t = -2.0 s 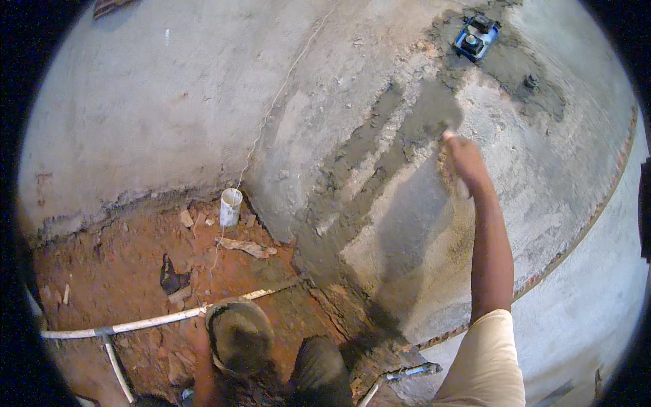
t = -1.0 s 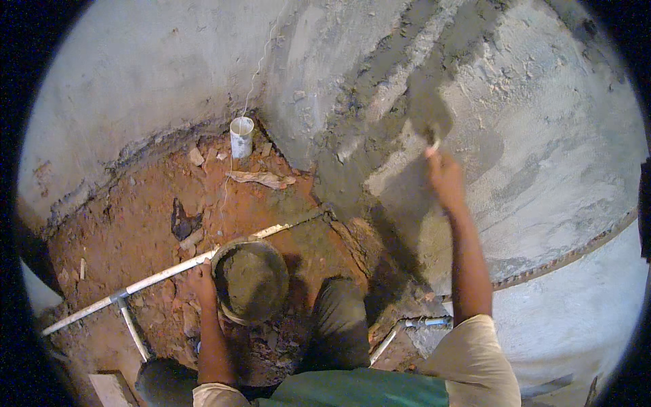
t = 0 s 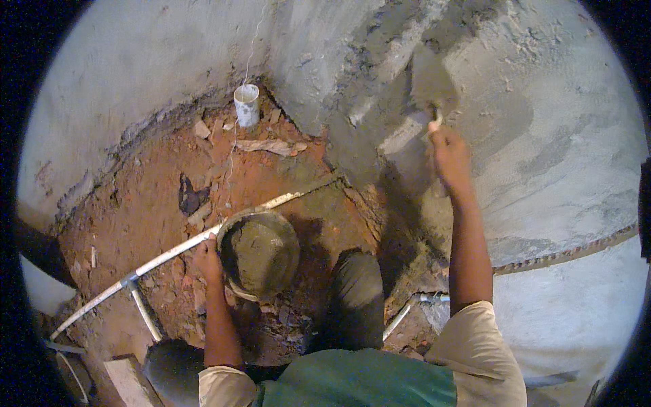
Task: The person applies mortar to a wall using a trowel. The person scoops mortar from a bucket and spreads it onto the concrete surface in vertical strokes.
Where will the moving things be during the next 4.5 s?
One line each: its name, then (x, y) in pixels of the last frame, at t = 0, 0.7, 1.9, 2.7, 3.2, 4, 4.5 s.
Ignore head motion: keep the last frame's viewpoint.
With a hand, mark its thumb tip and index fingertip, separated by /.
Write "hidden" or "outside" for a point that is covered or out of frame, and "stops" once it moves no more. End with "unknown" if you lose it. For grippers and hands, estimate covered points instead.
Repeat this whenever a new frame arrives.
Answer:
wooden-handled masonry trowel: (434, 98) (389, 236) (311, 262) (286, 252) (273, 253) hidden hidden
round mortar bucket: (258, 254) (256, 254) (272, 246) (254, 267) (251, 268) (258, 246) (257, 243)
left hand: (211, 236)/(214, 250) (207, 237)/(212, 246) (235, 213)/(237, 224) (235, 232)/(231, 235) (236, 236)/(230, 242) (230, 217)/(230, 224) (224, 215)/(225, 223)
right hand: (428, 130)/(431, 142) (388, 255)/(396, 255) (319, 293)/(325, 282) (303, 284)/(309, 277) (281, 283)/(286, 276) (274, 270)/(277, 255) (275, 274)/(278, 258)

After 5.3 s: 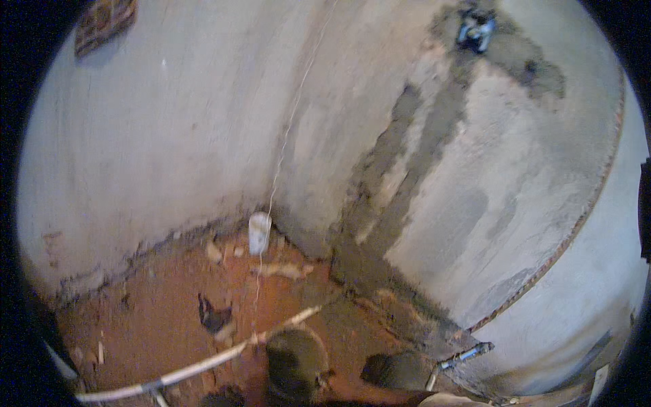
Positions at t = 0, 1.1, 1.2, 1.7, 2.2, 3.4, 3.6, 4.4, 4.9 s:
wooden-handled masonry trowel: (303, 370) (302, 382) (306, 379) (332, 332) (346, 307) (312, 375) (307, 376) (356, 275) (363, 303)
left hand: (260, 341)/(259, 342) (262, 342)/(260, 353) (257, 344)/(258, 352) (258, 344)/(259, 354) (249, 350)/(250, 361) (271, 349)/(271, 357) (267, 345)/(268, 356) (259, 342)/(260, 354) (262, 342)/(263, 354)
right hand: (319, 389)/(319, 375) (325, 394)/(324, 392) (333, 395)/(334, 389) (364, 348)/(368, 337) (357, 312)/(357, 314) (328, 387)/(323, 377) (333, 388)/(332, 378) (372, 285)/(371, 287) (379, 312)/(377, 316)

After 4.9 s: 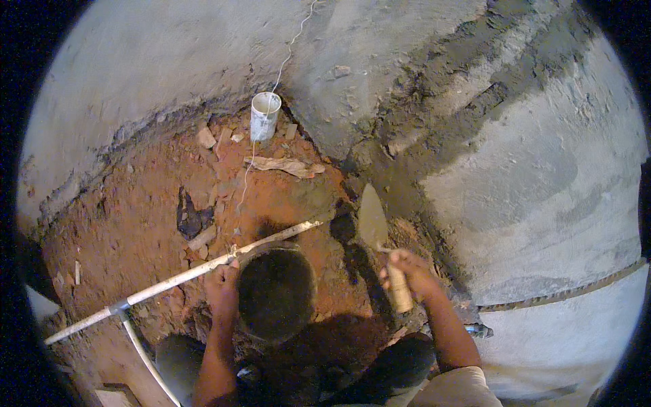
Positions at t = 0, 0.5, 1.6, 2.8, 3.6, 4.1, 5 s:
wooden-handled masonry trowel: (377, 234) (361, 196) (385, 189) (364, 192) (368, 188) (300, 295) (278, 324)
right hand: (395, 254)/(390, 256) (361, 223)/(372, 216) (386, 219)/(400, 213) (363, 216)/(373, 216) (372, 224)/(385, 217) (312, 309)/(318, 300) (301, 341)/(304, 335)

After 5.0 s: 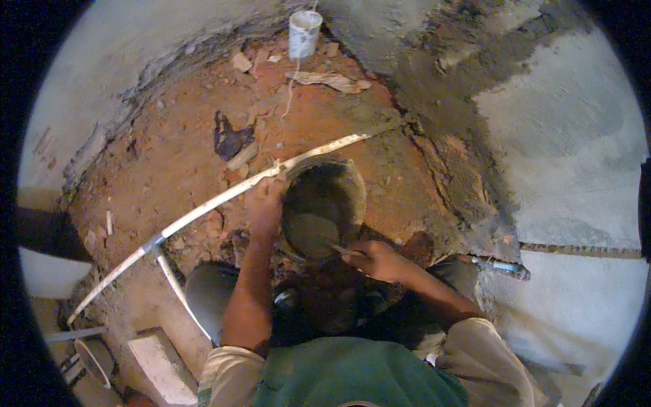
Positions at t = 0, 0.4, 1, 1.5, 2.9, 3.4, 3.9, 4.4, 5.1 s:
wooden-handled masonry trowel: (323, 240) (353, 223) (446, 79) (453, 117) (430, 81) (442, 61) (484, 66) (460, 162) (400, 173)
left hand: (285, 176)/(283, 193) (276, 176)/(278, 184) (281, 170)/(276, 187) (280, 172)/(278, 188) (285, 169)/(284, 185) (282, 169)/(283, 182) (283, 169)/(281, 184) (286, 168)/(282, 183) (266, 168)/(263, 186)
right hand: (348, 259)/(350, 254) (383, 267)/(397, 253) (472, 102)/(466, 107) (466, 149)/(455, 154) (429, 104)/(444, 102) (443, 82)/(460, 90) (482, 85)/(491, 92) (467, 199)/(474, 194) (398, 179)/(397, 188)

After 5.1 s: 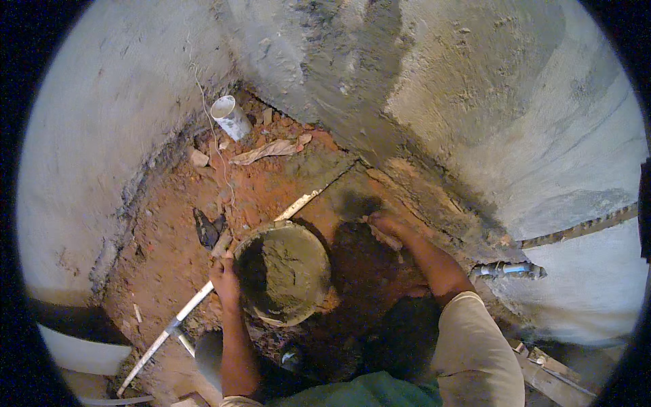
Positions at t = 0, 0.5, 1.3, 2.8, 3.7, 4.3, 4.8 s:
wooden-handled masonry trowel: (366, 213) (375, 202) (337, 222) (339, 195) (359, 182) (313, 258) (321, 292)
round mortar bucket: (282, 273) (285, 269) (291, 269) (284, 271) (287, 268) (288, 273) (283, 286)
left hand: (228, 255)/(231, 270) (231, 248)/(232, 265) (242, 248)/(246, 257) (234, 252)/(238, 263) (235, 249)/(240, 255) (246, 245)/(249, 255) (256, 260)/(258, 268)
right hand: (365, 219)/(370, 228) (376, 201)/(379, 202) (362, 249)/(368, 239) (343, 201)/(353, 207) (358, 196)/(362, 185) (346, 278)/(353, 266) (336, 300)/(336, 295)

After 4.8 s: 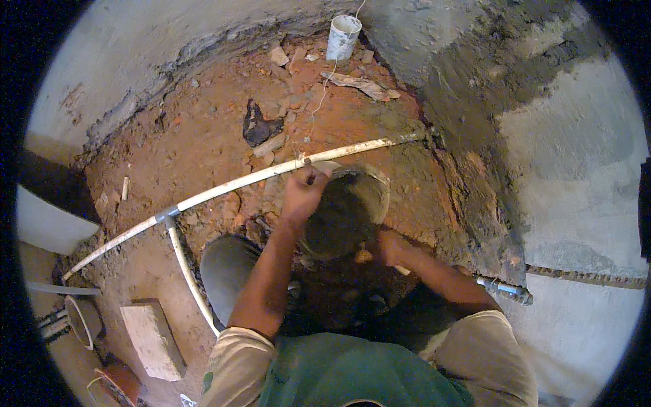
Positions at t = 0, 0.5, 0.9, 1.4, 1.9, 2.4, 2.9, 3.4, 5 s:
wooden-handled masonry trowel: (356, 234) (334, 236) (342, 219) (341, 217) (360, 197) (362, 199) (340, 211) (345, 234) (357, 237)
round mortar bucket: (343, 211) (339, 207) (339, 202) (343, 199) (337, 206) (342, 209) (356, 214) (361, 215) (348, 205)
left hand: (328, 173)/(322, 183) (321, 167)/(315, 178) (313, 157)/(308, 173) (319, 154)/(312, 170) (322, 160)/(316, 172) (329, 162)/(319, 175) (327, 167)/(314, 174) (341, 170)/(330, 183) (322, 159)/(312, 169)
right hand: (369, 247)/(368, 242) (332, 247)/(333, 256) (364, 227)/(345, 241) (347, 230)/(345, 238) (378, 223)/(380, 211) (364, 230)/(374, 221) (347, 237)/(353, 227) (346, 260)/(352, 247) (376, 273)/(382, 257)

